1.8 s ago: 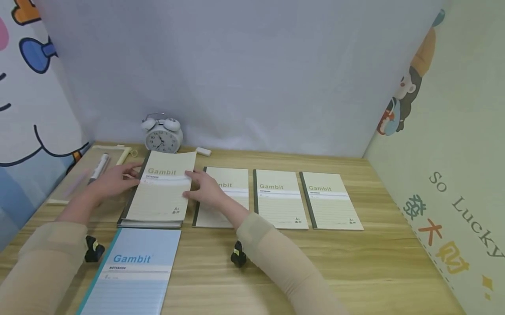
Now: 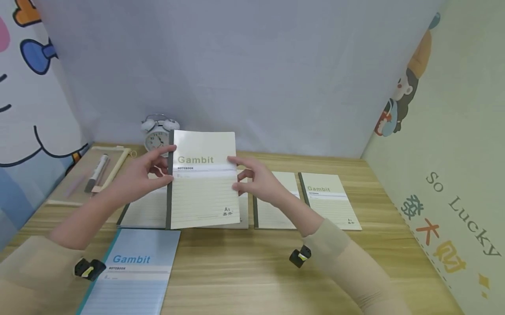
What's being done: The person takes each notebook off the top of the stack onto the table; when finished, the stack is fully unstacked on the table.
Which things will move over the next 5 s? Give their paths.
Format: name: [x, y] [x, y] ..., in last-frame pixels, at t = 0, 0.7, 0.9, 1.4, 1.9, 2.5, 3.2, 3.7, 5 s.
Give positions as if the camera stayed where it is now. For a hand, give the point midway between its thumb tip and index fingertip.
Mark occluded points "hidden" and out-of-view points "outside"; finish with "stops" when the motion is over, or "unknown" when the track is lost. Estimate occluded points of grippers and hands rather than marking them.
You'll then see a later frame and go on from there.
cream Gambit notebook: [204, 179] [215, 227] [215, 241] [217, 268] [215, 277] stops
left hand: [177, 162] [194, 204] [196, 218] [199, 244] [198, 256] [196, 244] [161, 186] [149, 180] [145, 186]
right hand: [228, 172] [237, 213] [237, 225] [238, 250] [236, 258] [234, 246] [212, 196] [197, 184] [182, 197]

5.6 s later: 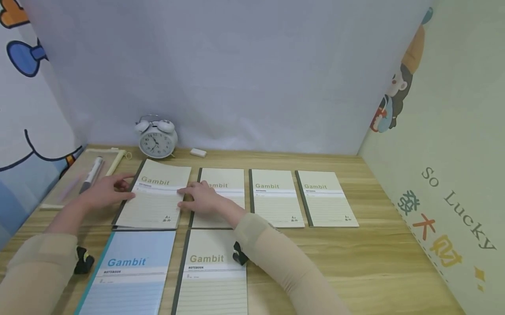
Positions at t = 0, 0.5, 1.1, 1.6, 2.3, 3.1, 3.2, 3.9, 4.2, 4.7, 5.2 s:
cream Gambit notebook: [155, 193] [157, 182] [169, 171] [191, 163] [237, 184] [280, 235] [282, 242] [286, 271] stops
left hand: [141, 182] [138, 167] [151, 159] [168, 154] [210, 172] [249, 219] [251, 226] [257, 255] [257, 259] [256, 253] [229, 216]
right hand: [179, 195] [183, 181] [195, 168] [215, 159] [257, 173] [292, 214] [294, 220] [297, 248] [296, 251] [297, 249] [280, 220]

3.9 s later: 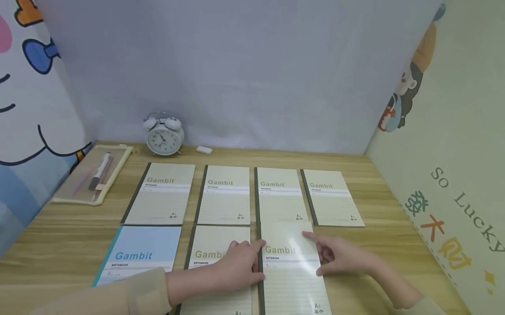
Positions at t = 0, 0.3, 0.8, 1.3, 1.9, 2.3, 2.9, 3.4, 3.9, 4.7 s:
left hand: [263, 253] [262, 257] [262, 251] [235, 213] [174, 175] [159, 176] [149, 184] [147, 189] [147, 189] [144, 168]
right hand: [302, 247] [302, 250] [303, 248] [286, 218] [237, 179] [205, 184] [184, 191] [180, 195] [182, 195] [183, 182]

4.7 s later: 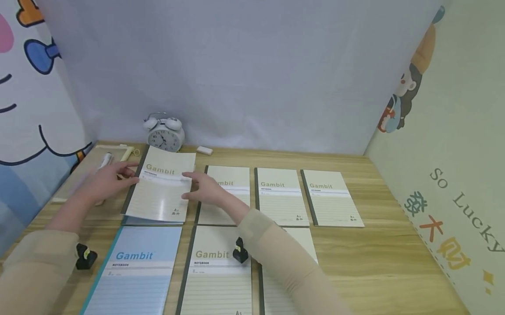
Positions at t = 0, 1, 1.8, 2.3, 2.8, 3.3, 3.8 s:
cream Gambit notebook: [161, 183] [201, 156] [268, 175] [314, 198] [347, 238] [354, 264] [357, 275]
left hand: [144, 169] [176, 146] [239, 162] [283, 183] [309, 222] [319, 244] [324, 255]
right hand: [184, 182] [224, 147] [288, 164] [331, 184] [358, 214] [363, 237] [361, 248]

